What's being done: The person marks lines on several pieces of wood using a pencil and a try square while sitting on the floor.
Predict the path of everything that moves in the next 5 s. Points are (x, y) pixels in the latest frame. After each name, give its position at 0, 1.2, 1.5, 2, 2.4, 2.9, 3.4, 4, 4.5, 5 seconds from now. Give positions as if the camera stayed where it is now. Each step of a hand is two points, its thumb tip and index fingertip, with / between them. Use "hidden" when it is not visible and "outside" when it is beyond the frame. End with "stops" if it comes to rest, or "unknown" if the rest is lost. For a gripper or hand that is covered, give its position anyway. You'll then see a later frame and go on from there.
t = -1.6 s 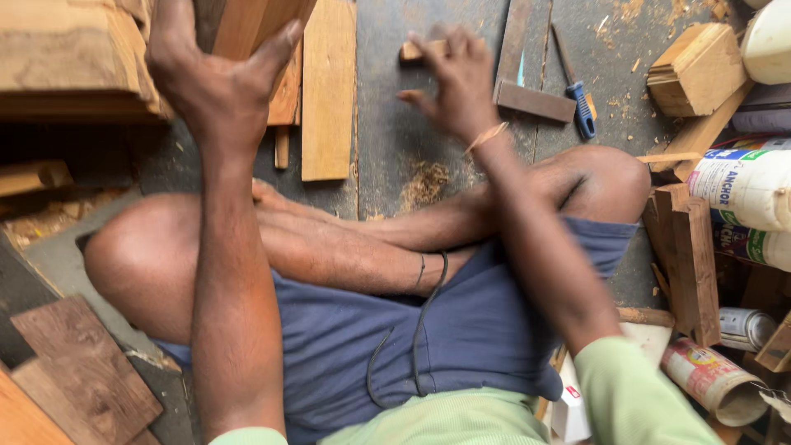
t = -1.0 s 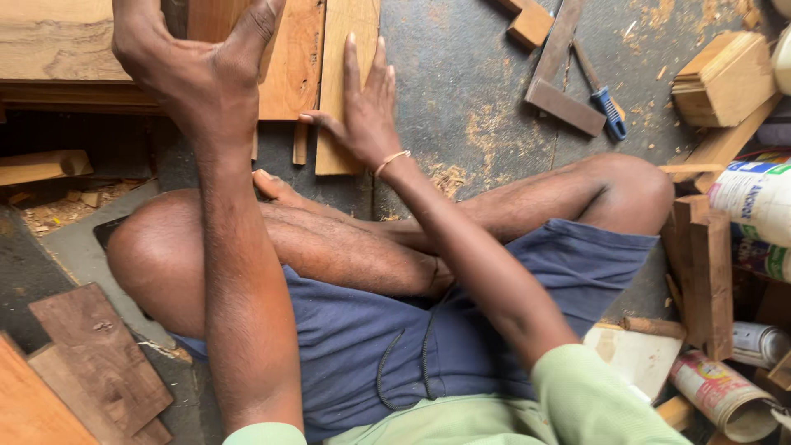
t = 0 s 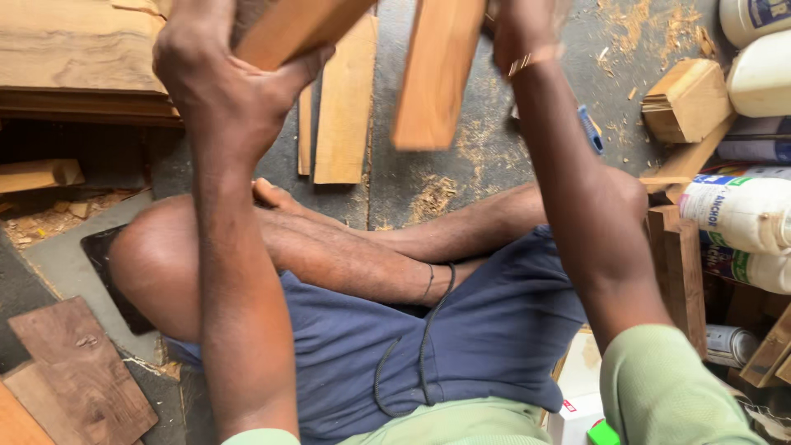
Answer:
pair of grey and orange wood battens: (300, 27) (392, 125) (397, 125) (400, 132) (391, 140) (391, 133) (396, 136) (396, 131) stops
short orange plank: (439, 68) (420, 122) stops
pale yellow plank: (346, 96) (346, 96) (346, 96) (340, 96) (332, 113) stops
left hand: (320, 54)/(261, 2) (356, 167)/(351, 85) (348, 162)/(315, 79) (360, 172)/(303, 144) (331, 197)/(299, 159) (332, 179)/(339, 112) (325, 158)/(280, 110) (338, 166)/(299, 119) stops
right hand: outside (451, 150)/(449, 92) (454, 149)/(455, 96) (455, 149)/(450, 103) (452, 150)/(442, 107) (430, 155)/(434, 99) (460, 162)/(489, 94) (459, 149)/(483, 102) stops

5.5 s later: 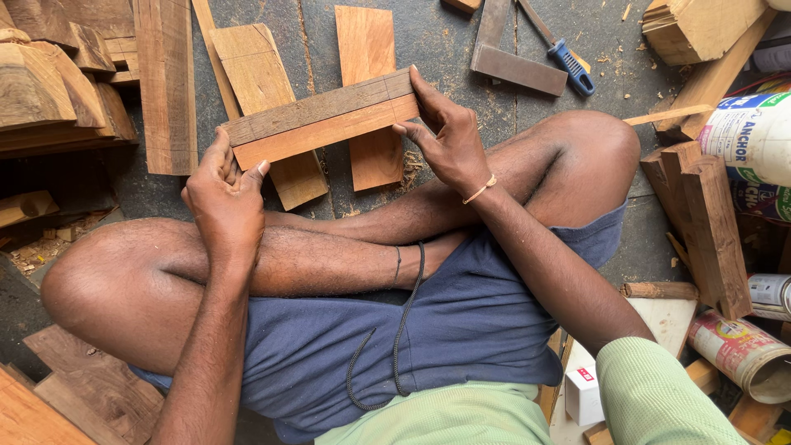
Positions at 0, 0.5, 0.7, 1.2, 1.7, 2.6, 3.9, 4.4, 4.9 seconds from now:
pair of grey and orange wood battens: (320, 119) (322, 120) (325, 118) (319, 117) (319, 118) (321, 123) (296, 138) (306, 131) (303, 131)
metal try square: (494, 49) (494, 49) (494, 49) (494, 49) (494, 49) (494, 52) (298, 170) (261, 163) (265, 159)
left hand: (257, 165)/(217, 124) (282, 165)/(215, 124) (275, 166)/(225, 114) (266, 168)/(238, 123) (266, 168)/(243, 126) (325, 135)/(326, 86) (251, 197)/(210, 125) (252, 169)/(235, 129) (254, 167)/(233, 131)
right hand: (397, 129)/(415, 68) (393, 130)/(408, 68) (391, 128)/(411, 76) (390, 127)/(413, 76) (389, 127)/(414, 76) (475, 97)/(524, 15) (337, 194)/(318, 176) (295, 181)/(259, 158) (301, 168)/(260, 149)

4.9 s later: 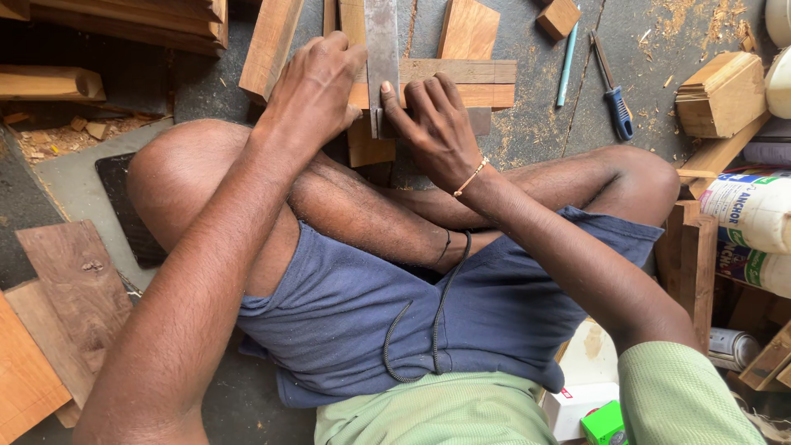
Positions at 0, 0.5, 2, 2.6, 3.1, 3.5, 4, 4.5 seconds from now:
metal try square: (384, 96) (384, 95) (391, 89) (390, 93) (391, 92) (393, 89) (390, 33) (407, 83)
left hand: (352, 105)/(355, 61) (352, 100)/(354, 62) (377, 136)/(381, 50) (382, 138)/(381, 51) (389, 145)/(380, 43) (386, 143)/(381, 39) (391, 108)/(419, 37) (390, 116)/(422, 40)
right hand: (410, 117)/(388, 84) (409, 114)/(385, 83) (405, 117)/(390, 82) (426, 125)/(395, 70) (422, 114)/(395, 73) (425, 114)/(396, 70) (433, 108)/(410, 68) (513, 118)/(525, 52)

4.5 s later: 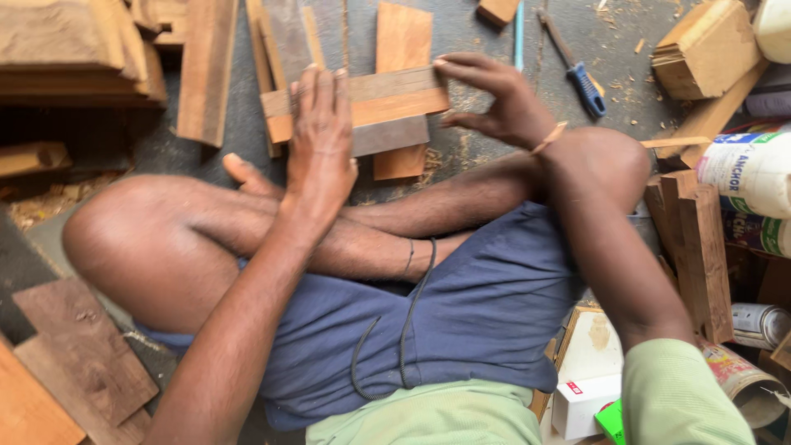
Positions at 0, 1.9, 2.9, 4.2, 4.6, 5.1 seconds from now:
light blue pencil: (519, 35) (519, 35) (519, 35) (519, 35) (515, 36) (395, 13)
left hand: (329, 146)/(337, 71) (347, 152)/(346, 68) (346, 153)/(344, 70) (345, 154)/(342, 74) (333, 153)/(337, 73) (339, 149)/(342, 73)
right hand: (445, 129)/(436, 64) outside/(459, 5) (528, 23)/(502, 42) (538, 29)/(558, 23) (518, 62)/(522, 24) (432, 2)/outside

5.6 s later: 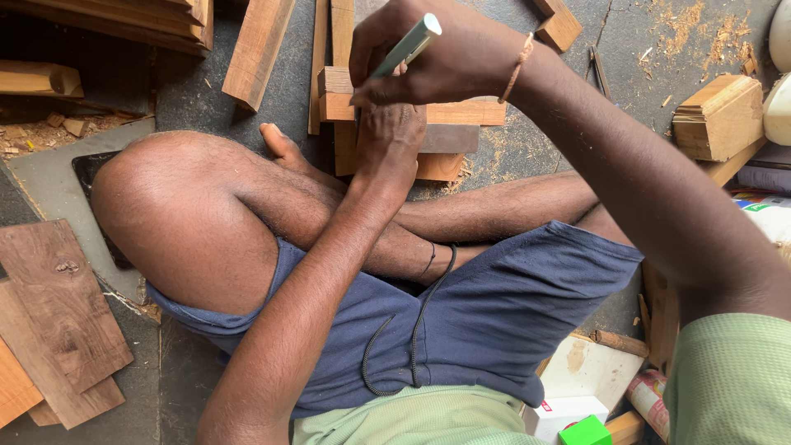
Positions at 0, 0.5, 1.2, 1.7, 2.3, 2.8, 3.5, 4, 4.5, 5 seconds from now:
metal try square: (433, 137) (440, 139) (441, 143) (380, 124) (441, 138) (383, 114) (381, 110) (378, 110) (376, 109) (373, 106)
light blue pencil: (398, 57) (357, 57) (354, 47) (344, 22) (347, 30) (452, 139) (447, 139) (455, 136) (460, 144) (444, 147)
left hand: (399, 139)/(410, 93) (402, 135)/(412, 86) (402, 130)/(415, 76) (404, 131)/(417, 76) (403, 130)/(419, 73) (413, 116)/(423, 58) (424, 129)/(421, 58) (426, 124)/(421, 57) (408, 111)/(424, 57) (414, 106)/(428, 55)
right hand: (364, 94)/(363, 76) (364, 111)/(359, 95) (366, 116)/(358, 101) (376, 63)/(370, 42) (362, 73)/(356, 71) (449, 158)/(447, 132) (439, 148)/(438, 136) stops

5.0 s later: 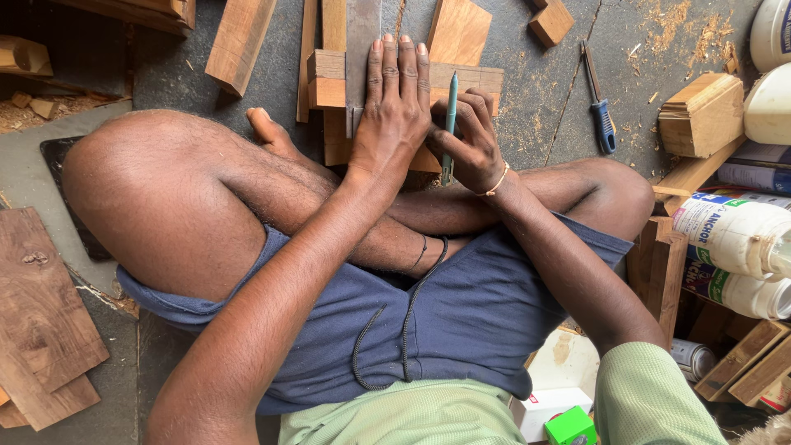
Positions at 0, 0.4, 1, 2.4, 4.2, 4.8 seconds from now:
metal try square: (361, 96) (364, 98) (435, 126) (435, 133) (368, 99) (370, 73)
light blue pencil: (450, 127) (499, 125) (385, 47) (364, 44) (508, 59) (449, 139)
left hand: (403, 98)/(418, 45) (398, 101)/(417, 47) (410, 117)/(405, 97) (397, 110)/(402, 83) (404, 102)/(416, 51) (420, 145)/(460, 51)
right hand: (425, 140)/(430, 131) (465, 156)/(460, 115) (362, 97)/(354, 79) (361, 91)/(357, 72) (466, 26)/(466, 10) (433, 144)/(438, 133)

